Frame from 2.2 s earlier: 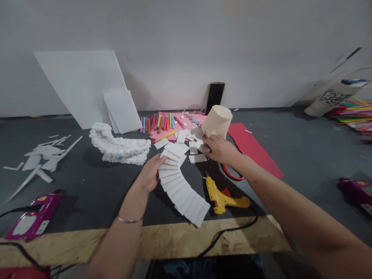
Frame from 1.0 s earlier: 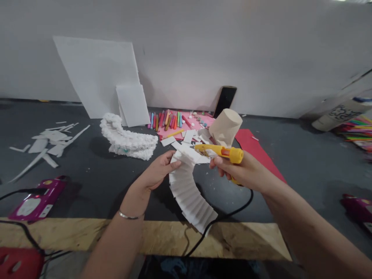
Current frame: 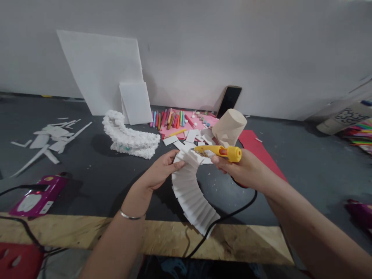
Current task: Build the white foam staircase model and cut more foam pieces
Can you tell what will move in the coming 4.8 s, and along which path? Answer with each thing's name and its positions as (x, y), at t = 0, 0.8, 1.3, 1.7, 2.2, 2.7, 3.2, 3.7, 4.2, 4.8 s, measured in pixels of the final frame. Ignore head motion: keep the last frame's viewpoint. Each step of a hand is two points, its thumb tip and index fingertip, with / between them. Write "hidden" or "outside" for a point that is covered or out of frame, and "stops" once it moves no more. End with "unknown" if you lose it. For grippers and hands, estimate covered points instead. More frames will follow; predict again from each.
yellow hot glue gun: (223, 153) (229, 157) (234, 163) (230, 178) (228, 193) stops
small white foam rectangle: hidden hidden hidden hidden (211, 151) (207, 150) (205, 138) (198, 145) (210, 139) hidden
small white foam step piece: hidden hidden hidden hidden hidden hidden hidden hidden (214, 152) (207, 144)
right hand: (210, 158)/(217, 166) (215, 163)/(220, 169) (220, 169)/(230, 177) (221, 187)/(234, 185) (229, 166)/(226, 164) (210, 151)/(215, 154) (208, 144)/(211, 144) (205, 147)/(208, 151) (217, 149)/(218, 151) (208, 150)/(212, 149)

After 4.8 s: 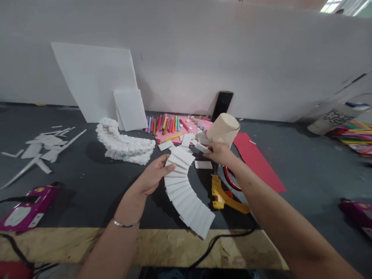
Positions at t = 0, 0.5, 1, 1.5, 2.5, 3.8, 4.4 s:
small white foam step piece: (202, 148) (207, 141) (193, 148) (190, 150) stops
right hand: (204, 155)/(207, 153) (210, 148)/(208, 149) (199, 151)/(201, 148) (196, 150)/(198, 150) (194, 150)/(196, 150) (194, 152)/(196, 153) (195, 151)/(198, 153)

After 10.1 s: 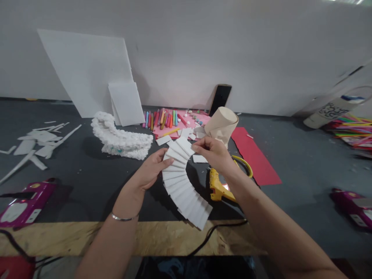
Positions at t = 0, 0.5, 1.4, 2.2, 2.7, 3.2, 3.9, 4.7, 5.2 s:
white foam staircase model: (178, 184) (178, 184) (175, 174) (189, 158) (196, 153) (196, 154) (198, 155) (197, 151) (188, 155)
small white foam step piece: (185, 146) (185, 146) (177, 141) (210, 122) (221, 120) (220, 121) (221, 120) (220, 118) (210, 122)
small white foam base sheet: (127, 104) (127, 104) (127, 104) (127, 104) (125, 95) (126, 98) (129, 97) (135, 91) (172, 170)
left hand: (177, 159)/(175, 154) (176, 159)/(175, 154) (170, 155)/(170, 150) (161, 148)/(161, 150) (139, 96)/(137, 96) (130, 102)/(122, 103) (135, 105)/(116, 105) (134, 96)/(131, 95) (177, 156)/(179, 152)
right hand: (193, 147)/(195, 148) (193, 147)/(195, 148) (186, 179)/(183, 176) (197, 163)/(196, 165) (204, 161)/(201, 163) (205, 161)/(200, 162) (206, 160)/(200, 164) (206, 160)/(201, 161) (198, 167)/(194, 164)

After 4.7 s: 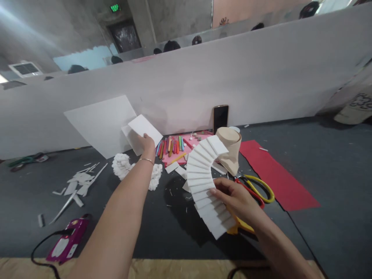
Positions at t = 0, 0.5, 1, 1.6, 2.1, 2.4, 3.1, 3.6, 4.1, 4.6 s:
white foam staircase model: (201, 180) (193, 185) stops
small white foam step piece: (217, 145) (208, 151) (215, 157) (218, 160) stops
small white foam base sheet: (145, 130) (182, 198) (211, 216) (213, 218) (211, 218) (212, 218) (212, 221) stops
left hand: (145, 134)/(143, 133) (185, 185)/(187, 179) (187, 193)/(196, 190) (183, 191)/(195, 189) (185, 193)/(196, 190) (182, 191)/(197, 193) (184, 193)/(196, 193) stops
right hand: (210, 189)/(208, 189) (203, 197)/(201, 193) (197, 195)/(201, 192) (196, 196)/(202, 193) stops

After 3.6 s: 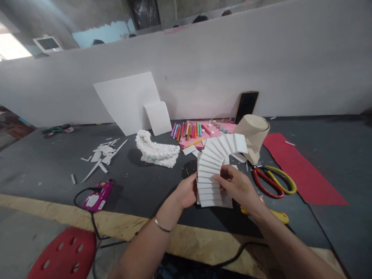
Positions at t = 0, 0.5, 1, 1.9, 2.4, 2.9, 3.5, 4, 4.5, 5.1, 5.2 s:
white foam staircase model: (210, 165) (210, 164) (210, 164) (213, 163) (214, 162) (214, 163) (215, 159) (214, 158) (211, 158) (204, 151) (203, 150)
small white foam step piece: (241, 143) (241, 144) (240, 144) (244, 142) (251, 142) (251, 144) (256, 142) (254, 141) (249, 138) (236, 128) (234, 127)
small white foam base sheet: (226, 198) (226, 198) (226, 199) (228, 196) (227, 195) (226, 193) (225, 190) (225, 190) (226, 189) (220, 172) (219, 170)
left hand: (202, 173)/(214, 172) (202, 172)/(215, 172) (203, 173)/(215, 172) (202, 171)/(213, 172) (203, 172)/(212, 173) (199, 166)/(211, 170) (200, 167)/(212, 170) (207, 193)/(212, 174) (207, 191)/(212, 173) (202, 185)/(203, 168) (201, 185)/(202, 168)
right hand: (213, 175)/(216, 174) (213, 176)/(216, 174) (214, 175)/(217, 175) (216, 174)/(219, 172) (217, 173)/(222, 171) (216, 174)/(221, 171) (218, 170)/(223, 168) (217, 169)/(222, 168) (218, 169)/(219, 163) (228, 167)/(226, 162) (230, 168)/(227, 163)

